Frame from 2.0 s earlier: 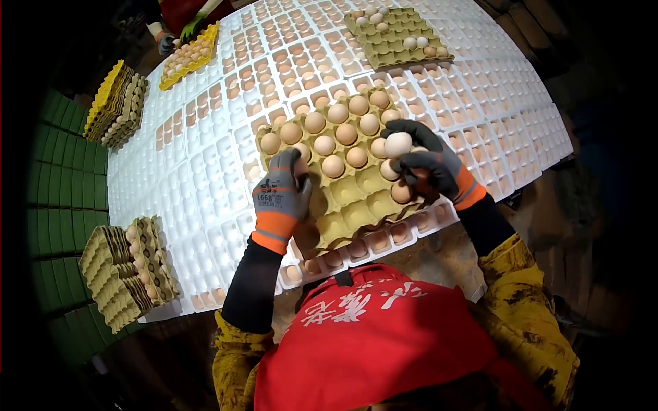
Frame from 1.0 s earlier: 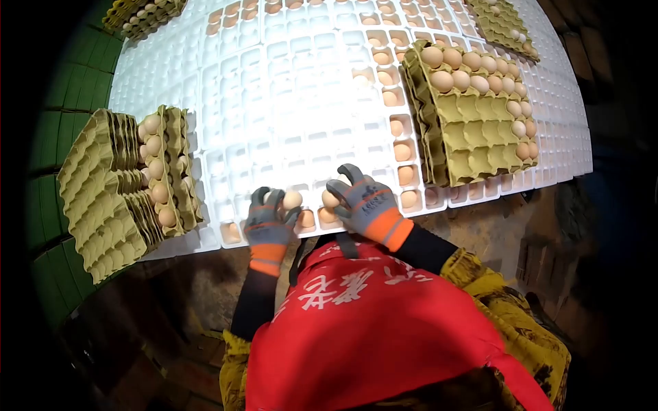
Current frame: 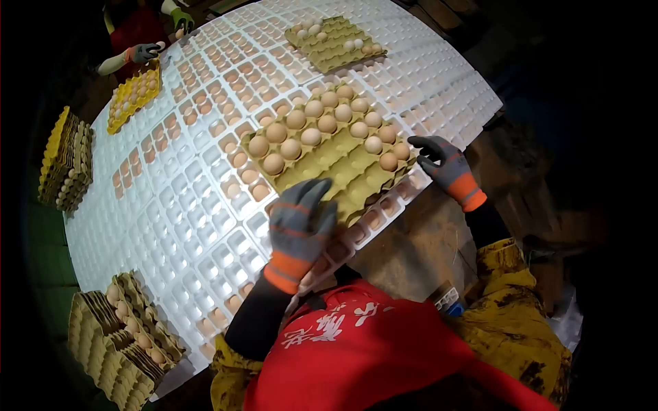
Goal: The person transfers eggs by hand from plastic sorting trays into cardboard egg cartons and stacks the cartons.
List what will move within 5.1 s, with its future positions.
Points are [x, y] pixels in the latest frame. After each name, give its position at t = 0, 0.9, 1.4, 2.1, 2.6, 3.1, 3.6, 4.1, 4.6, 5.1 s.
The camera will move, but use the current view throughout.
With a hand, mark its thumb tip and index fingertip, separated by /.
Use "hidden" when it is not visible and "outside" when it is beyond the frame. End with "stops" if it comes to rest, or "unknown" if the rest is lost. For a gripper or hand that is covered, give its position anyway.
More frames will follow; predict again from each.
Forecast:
handful of eggs: [370, 142] [367, 140] [349, 111] [215, 291] [216, 294] [216, 294] hidden hidden hidden hidden
handful of eggs: [395, 150] [411, 114] [384, 113] [236, 275] [251, 262] [251, 262] hidden hidden hidden hidden
handful of eggs: hidden hidden hidden hidden hidden [305, 120] [305, 120] [302, 111] [309, 95] [330, 96]
handful of eggs: hidden hidden hidden [350, 109] [350, 109] [350, 109] [353, 108] [342, 120] [332, 103] [387, 94]
left hand: [330, 209]/[325, 183] [383, 144]/[373, 124] [363, 136]/[355, 124] [220, 302]/[202, 288] [194, 307]/[185, 297] [206, 301]/[196, 291] [286, 154]/[281, 128] [317, 106]/[308, 92] [326, 101]/[321, 87] [335, 106]/[322, 93]
right hand: [417, 161]/[410, 141] [419, 115]/[405, 102] [389, 117]/[383, 97] [236, 287]/[226, 269] [253, 261]/[239, 250] [340, 208]/[324, 192] [373, 106]/[362, 89] [361, 109]/[351, 94] [353, 98]/[344, 82] [382, 93]/[377, 84]

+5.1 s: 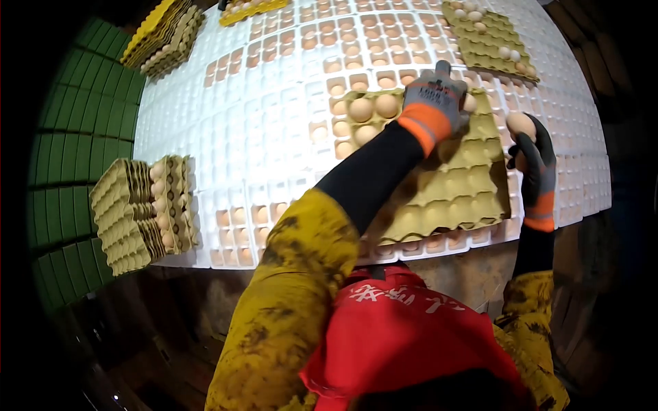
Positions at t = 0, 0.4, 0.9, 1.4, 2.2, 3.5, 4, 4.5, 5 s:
cardboard egg tray: [432, 166] [432, 166] [432, 166] [432, 166] [432, 166] [432, 166] [432, 166] [432, 166] [425, 150]
handful of eggs: [463, 101] [226, 198] [224, 196] hidden hidden hidden hidden hidden hidden
handful of eggs: [520, 129] [312, 215] [314, 186] [314, 186] hidden hidden hidden hidden hidden
handful of eggs: [366, 121] [366, 121] [366, 121] [366, 121] [388, 119] [241, 168] [233, 172] stops
handful of eggs: hidden [408, 112] [408, 112] [408, 112] [419, 103] [272, 163] [285, 160] stops
left hand: [463, 115]/[455, 92] [235, 205]/[225, 191] [220, 199]/[217, 183] [239, 186]/[236, 169] [393, 142]/[396, 120] [245, 175]/[237, 159] [209, 173]/[207, 164] [211, 170]/[206, 158] [355, 203]/[348, 177]
right hand: [518, 136]/[518, 120] [274, 227]/[273, 197] [283, 181]/[284, 165] [300, 200]/[289, 177] [426, 118]/[421, 88] [262, 171]/[265, 153] [303, 151]/[299, 135] [326, 223]/[314, 193] [522, 187]/[523, 168]

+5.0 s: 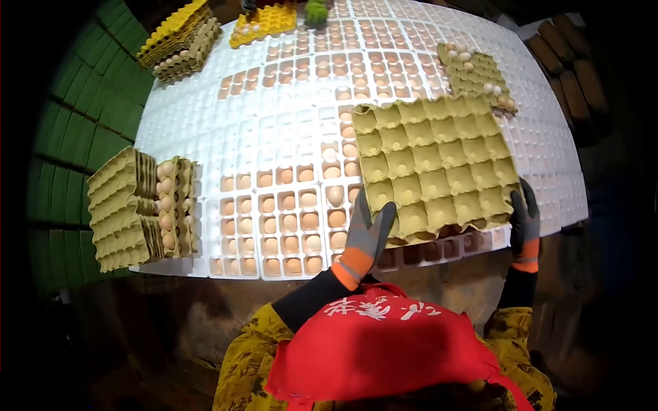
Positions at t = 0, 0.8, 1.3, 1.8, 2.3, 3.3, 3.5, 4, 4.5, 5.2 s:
cardboard egg tray: [437, 166] [104, 220] [114, 205] stops
handful of eggs: hidden hidden hidden [399, 233] [404, 216] [309, 177] [240, 171] [224, 165] [236, 156] [216, 164]
handful of eggs: hidden hidden hidden [425, 235] [434, 214] [400, 181] [294, 172] [284, 156] [274, 153] [271, 152]
left hand: [386, 204]/[377, 185] [125, 269]/[109, 273] [192, 244]/[183, 221] [401, 259]/[410, 234] [400, 224]/[399, 207] [313, 186]/[304, 168] [245, 172]/[243, 166] [225, 165]/[227, 156] [244, 164]/[238, 151] [217, 162]/[215, 157]
right hand: [512, 193]/[511, 181] [101, 155]/[100, 148] [225, 233]/[218, 214] [429, 250]/[430, 228] [439, 222]/[441, 203] [384, 191]/[391, 168] [287, 178]/[293, 159] [283, 147]/[283, 140] [268, 158]/[269, 139] [274, 193]/[273, 179]

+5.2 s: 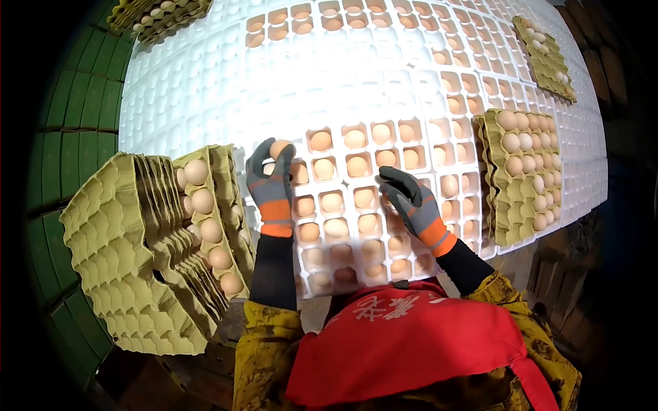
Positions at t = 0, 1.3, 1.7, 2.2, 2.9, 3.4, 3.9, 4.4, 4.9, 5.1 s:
handful of eggs: hidden [555, 213] [558, 227] [554, 204] [563, 188] [367, 134] [312, 114] hidden hidden hidden
handful of eggs: hidden [565, 224] [561, 221] [563, 216] [565, 198] [453, 139] [390, 104] hidden hidden hidden
handful of eggs: hidden hidden hidden hidden hidden hidden hidden hidden [548, 175] [565, 182]
left hand: [285, 150]/[274, 140] [523, 238]/[530, 218] [549, 231]/[551, 215] [547, 211]/[551, 191] [558, 209]/[556, 198] [374, 141]/[355, 127] [299, 103]/[289, 86] [422, 134]/[422, 115] [547, 193]/[549, 181] [566, 177]/[563, 171]
right hand: [393, 193]/[385, 172] [556, 243]/[558, 230] [565, 225]/[565, 206] [564, 220]/[564, 205] [566, 203]/[569, 188] [456, 153]/[459, 126] [424, 85]/[425, 68] [537, 177]/[543, 154] [565, 193]/[567, 174] [584, 187]/[581, 171]

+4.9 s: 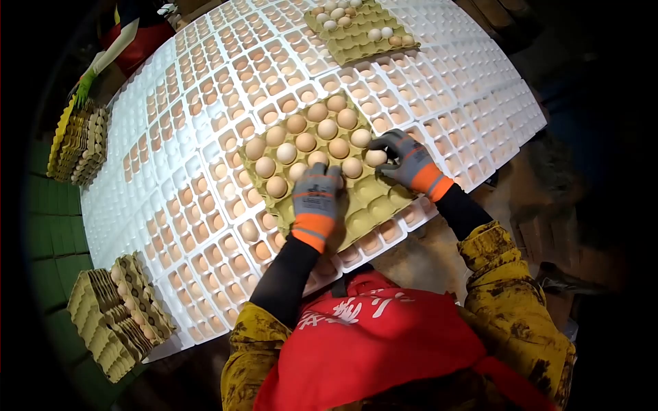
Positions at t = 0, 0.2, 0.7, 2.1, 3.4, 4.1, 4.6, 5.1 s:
handful of eggs: [321, 170] [313, 170] [329, 154] [149, 202] hidden hidden hidden hidden
handful of eggs: [376, 157] [412, 139] [402, 116] [182, 175] hidden hidden hidden hidden
handful of eggs: hidden hidden hidden [251, 174] [292, 174] [280, 157] [262, 155] [147, 185]
handful of eggs: hidden hidden hidden [256, 145] [366, 119] [341, 117] [304, 136] [170, 166]
left hand: [342, 186]/[337, 172] [306, 165]/[317, 156] [336, 160]/[329, 138] [145, 201]/[140, 191] [282, 180]/[283, 162] [271, 160]/[263, 148] [255, 164]/[251, 147] [151, 188]/[142, 182]
right hand: [385, 167]/[376, 143] [413, 141]/[401, 123] [395, 115]/[383, 100] [183, 152]/[183, 143] [354, 126]/[345, 111] [332, 132]/[321, 112] [311, 149]/[301, 127] [171, 173]/[176, 155]

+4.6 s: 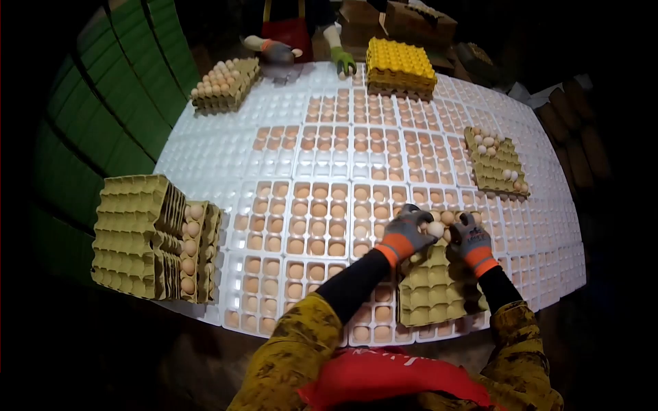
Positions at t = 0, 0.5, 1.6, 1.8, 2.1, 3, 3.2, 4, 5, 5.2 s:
handful of eggs: [433, 229] [293, 173] [291, 167] [291, 167] hidden hidden hidden hidden hidden hidden
handful of eggs: [455, 231] [341, 180] [340, 171] [340, 171] hidden hidden hidden hidden hidden hidden
handful of eggs: hidden hidden [416, 222] [416, 222] [416, 218] [400, 207] [423, 210] [314, 156] hidden hidden
handful of eggs: hidden hidden [472, 219] [472, 219] [470, 218] [489, 216] [448, 215] [346, 155] hidden hidden
left hand: [428, 233]/[426, 218] [296, 178]/[289, 166] [278, 161]/[279, 152] [331, 190]/[333, 176] [417, 244]/[424, 223] [411, 199]/[415, 188] [430, 219]/[429, 208] [321, 156]/[316, 146] [325, 181]/[323, 171] [401, 289]/[395, 274]
right hand: [453, 243]/[454, 223] [339, 186]/[349, 176] [356, 168]/[358, 156] [423, 189]/[421, 171] [476, 223]/[472, 206] [490, 213]/[485, 201] [454, 224]/[453, 204] [342, 155]/[346, 145] [478, 250]/[488, 238] [482, 284]/[494, 276]

